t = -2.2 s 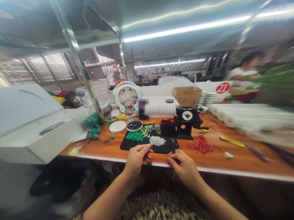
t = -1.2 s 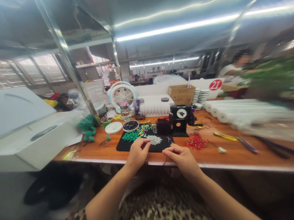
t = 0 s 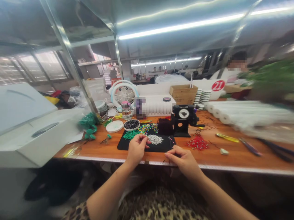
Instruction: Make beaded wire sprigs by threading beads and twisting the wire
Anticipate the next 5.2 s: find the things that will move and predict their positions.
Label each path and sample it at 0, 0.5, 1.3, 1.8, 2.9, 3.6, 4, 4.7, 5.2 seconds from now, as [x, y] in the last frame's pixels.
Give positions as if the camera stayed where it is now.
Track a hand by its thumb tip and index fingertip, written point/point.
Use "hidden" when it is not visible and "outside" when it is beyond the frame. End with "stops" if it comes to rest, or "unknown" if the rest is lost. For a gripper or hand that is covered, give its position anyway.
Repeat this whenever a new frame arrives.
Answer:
dark wire strand with green beads: [165, 158] [161, 154] [159, 152] [159, 152] [161, 151] [162, 151] stops
left hand: [147, 137]/[147, 138] [158, 146]/[158, 146] [157, 147]/[151, 149] [157, 149]/[153, 151] [160, 150]/[156, 151] [161, 150]/[160, 153] stops
right hand: [166, 153]/[167, 159] [164, 152]/[163, 157] [161, 152]/[164, 159] [160, 150]/[161, 157] [164, 140]/[166, 145] [167, 148]/[162, 152] [171, 146]/[165, 149] [167, 151]/[163, 153] [167, 151]/[162, 153]

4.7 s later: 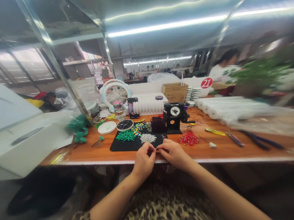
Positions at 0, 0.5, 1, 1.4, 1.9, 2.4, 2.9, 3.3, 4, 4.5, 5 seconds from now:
left hand: [154, 150]/[154, 153] [154, 151]/[154, 153] [153, 153]/[155, 156] [154, 153]/[157, 154] [155, 153]/[159, 155] stops
right hand: [160, 149]/[156, 152] [160, 150]/[155, 152] [159, 151]/[157, 156] [160, 152]/[159, 156] [161, 151]/[161, 155] [161, 153]/[162, 157] [164, 148]/[164, 155] [163, 151]/[162, 156] [164, 149]/[163, 155] [162, 152]/[160, 156] [167, 152]/[163, 154]

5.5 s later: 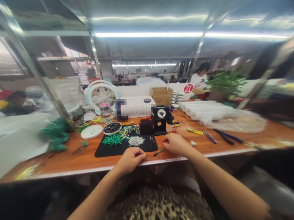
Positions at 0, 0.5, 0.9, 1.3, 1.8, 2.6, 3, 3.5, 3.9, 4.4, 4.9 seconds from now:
dark wire strand with green beads: [157, 153] [157, 153] [157, 153] [158, 153] [151, 152] [153, 152] [153, 152] [156, 152] [156, 153] [155, 150] [154, 151]
short thin brown wire piece: hidden [164, 140] [168, 141] hidden hidden [151, 146] [151, 147] [152, 147] [152, 146] [155, 146] [155, 146]
left hand: [145, 156]/[145, 160] [145, 156]/[145, 159] [146, 155]/[144, 158] [149, 151]/[146, 153] [150, 147]/[143, 147] [151, 149]/[147, 149] [151, 149]/[147, 150] [151, 149]/[149, 150] [151, 149]/[148, 149] [154, 147]/[149, 148] [151, 145]/[148, 146]
right hand: [166, 143]/[165, 146] [153, 132]/[159, 136] [169, 135]/[169, 141] [141, 164]/[141, 172] [150, 155]/[151, 160] [155, 145]/[154, 148] [153, 146]/[152, 151] [153, 146]/[153, 151] [155, 144]/[154, 148] [155, 149]/[154, 151] [161, 146]/[157, 149]

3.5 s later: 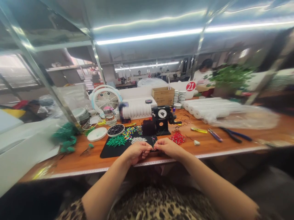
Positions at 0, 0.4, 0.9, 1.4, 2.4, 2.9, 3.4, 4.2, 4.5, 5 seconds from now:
dark wire strand with green beads: [158, 152] [158, 153] [157, 150] [156, 151] [155, 149] [160, 153] [155, 152] [154, 148] stops
short thin brown wire piece: [153, 147] [153, 146] [156, 146] [156, 147] [152, 141] hidden hidden hidden hidden hidden
left hand: [153, 149]/[150, 150] [152, 149]/[150, 150] [155, 147]/[151, 148] [152, 146]/[149, 146] [154, 146]/[154, 151] [156, 151]/[158, 151] [156, 149]/[156, 150] [153, 146]/[154, 149] [152, 146]/[154, 149] [152, 145]/[149, 148]
right hand: [155, 146]/[155, 151] [156, 144]/[156, 148] [156, 149]/[156, 151] [162, 146]/[158, 149] [155, 139]/[154, 142] [154, 138]/[154, 141] [153, 153]/[152, 158] [156, 141]/[151, 145] [153, 136]/[153, 140] [153, 146]/[155, 149]

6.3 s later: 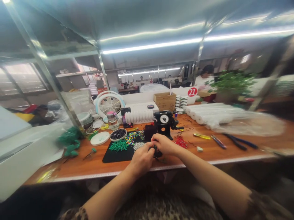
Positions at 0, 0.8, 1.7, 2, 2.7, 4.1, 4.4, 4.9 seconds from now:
dark wire strand with green beads: [157, 157] [153, 154] [153, 156] [153, 152] [153, 154] [157, 155] [154, 153] [157, 155]
right hand: [154, 141]/[153, 144] [157, 154]/[151, 157] [155, 156]/[154, 159] [156, 147]/[151, 151] [154, 152]/[155, 155] [154, 147]/[156, 150] [156, 152]/[155, 156] [160, 145]/[156, 149]

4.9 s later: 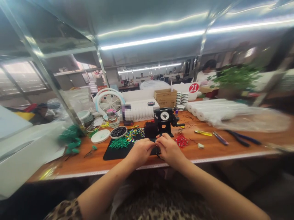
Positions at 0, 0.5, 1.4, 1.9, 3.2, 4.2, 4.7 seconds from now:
right hand: [159, 142]/[156, 146] [159, 138]/[159, 142] [160, 145]/[158, 145] [158, 144]/[160, 146] [158, 142]/[159, 145] [158, 143]/[161, 146] [161, 141]/[163, 144]

